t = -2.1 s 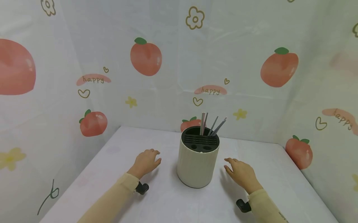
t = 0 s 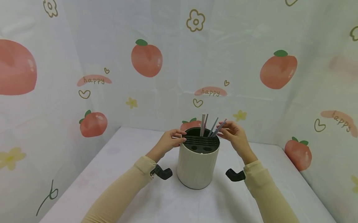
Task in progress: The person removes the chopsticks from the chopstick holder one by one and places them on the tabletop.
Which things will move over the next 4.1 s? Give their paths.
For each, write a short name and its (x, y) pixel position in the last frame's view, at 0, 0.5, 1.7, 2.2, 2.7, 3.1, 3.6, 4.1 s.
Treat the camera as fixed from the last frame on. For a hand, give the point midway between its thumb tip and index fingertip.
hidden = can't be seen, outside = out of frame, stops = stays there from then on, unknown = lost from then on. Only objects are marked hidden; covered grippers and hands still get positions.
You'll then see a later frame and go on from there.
pink chopstick: (219, 128) (221, 124) (226, 178) (225, 181) stops
blue chopstick: (213, 127) (213, 127) (213, 127) (213, 127) (213, 127) (213, 127) (215, 127) (220, 123)
right hand: (219, 128) (223, 119) (226, 157) (222, 164) (224, 157) (226, 131) (220, 131) (222, 123)

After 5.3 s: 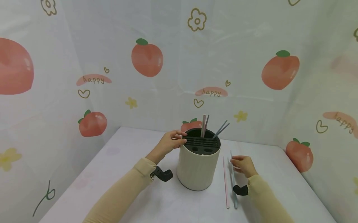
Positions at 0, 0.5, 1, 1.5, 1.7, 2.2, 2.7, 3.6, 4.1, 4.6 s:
purple chopstick: (222, 130) (222, 130) (222, 130) (222, 130) (222, 130) (222, 130) (227, 118) (243, 174) (239, 185) (238, 186)
right hand: (231, 161) (228, 167) (229, 163) (232, 130) (226, 130) (221, 133) (233, 111) (241, 156) (236, 168) (233, 170)

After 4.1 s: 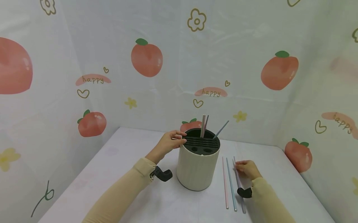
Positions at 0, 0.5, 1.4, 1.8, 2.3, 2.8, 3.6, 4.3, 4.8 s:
blue chopstick: (221, 129) (221, 129) (221, 129) (221, 129) (221, 129) (246, 108) (246, 182) (243, 187) (244, 188)
right hand: (235, 168) (233, 170) (232, 132) (222, 131) (220, 131) (256, 96) (242, 164) (238, 172) (239, 158)

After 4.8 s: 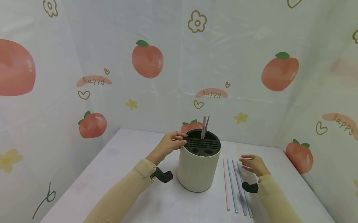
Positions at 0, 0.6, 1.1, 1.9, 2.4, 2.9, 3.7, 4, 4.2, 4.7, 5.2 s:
purple chopstick: (206, 127) (206, 127) (206, 127) (222, 114) (256, 131) (255, 184) (249, 192) (249, 192) (252, 195) stops
right hand: (240, 159) (215, 124) (205, 128) (229, 105) (264, 116) (249, 165) (245, 176) (244, 175) (246, 169) (228, 128) (202, 129)

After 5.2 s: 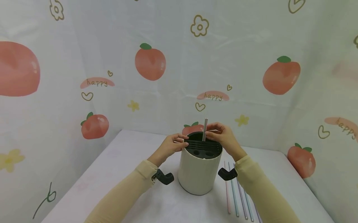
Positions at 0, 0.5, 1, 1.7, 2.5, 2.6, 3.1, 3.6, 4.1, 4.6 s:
pale green chopstick: (205, 129) (206, 129) (210, 126) (261, 124) (259, 191) (258, 192) (257, 193) stops
right hand: (204, 131) (203, 132) (209, 125) (270, 108) (254, 177) (254, 178) (251, 181) (251, 173) (228, 126) (202, 131)

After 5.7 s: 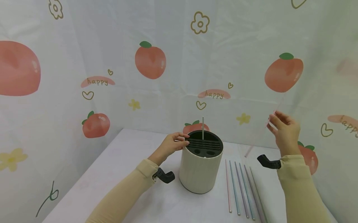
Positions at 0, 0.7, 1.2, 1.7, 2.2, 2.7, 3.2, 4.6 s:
pink chopstick: (263, 126) (267, 191) (265, 195) stops
pale green chopstick: (203, 128) (203, 128) (203, 128) (203, 128) (203, 128) (203, 128) (204, 127) (272, 188)
right hand: (272, 115) (261, 176) (258, 181) unknown

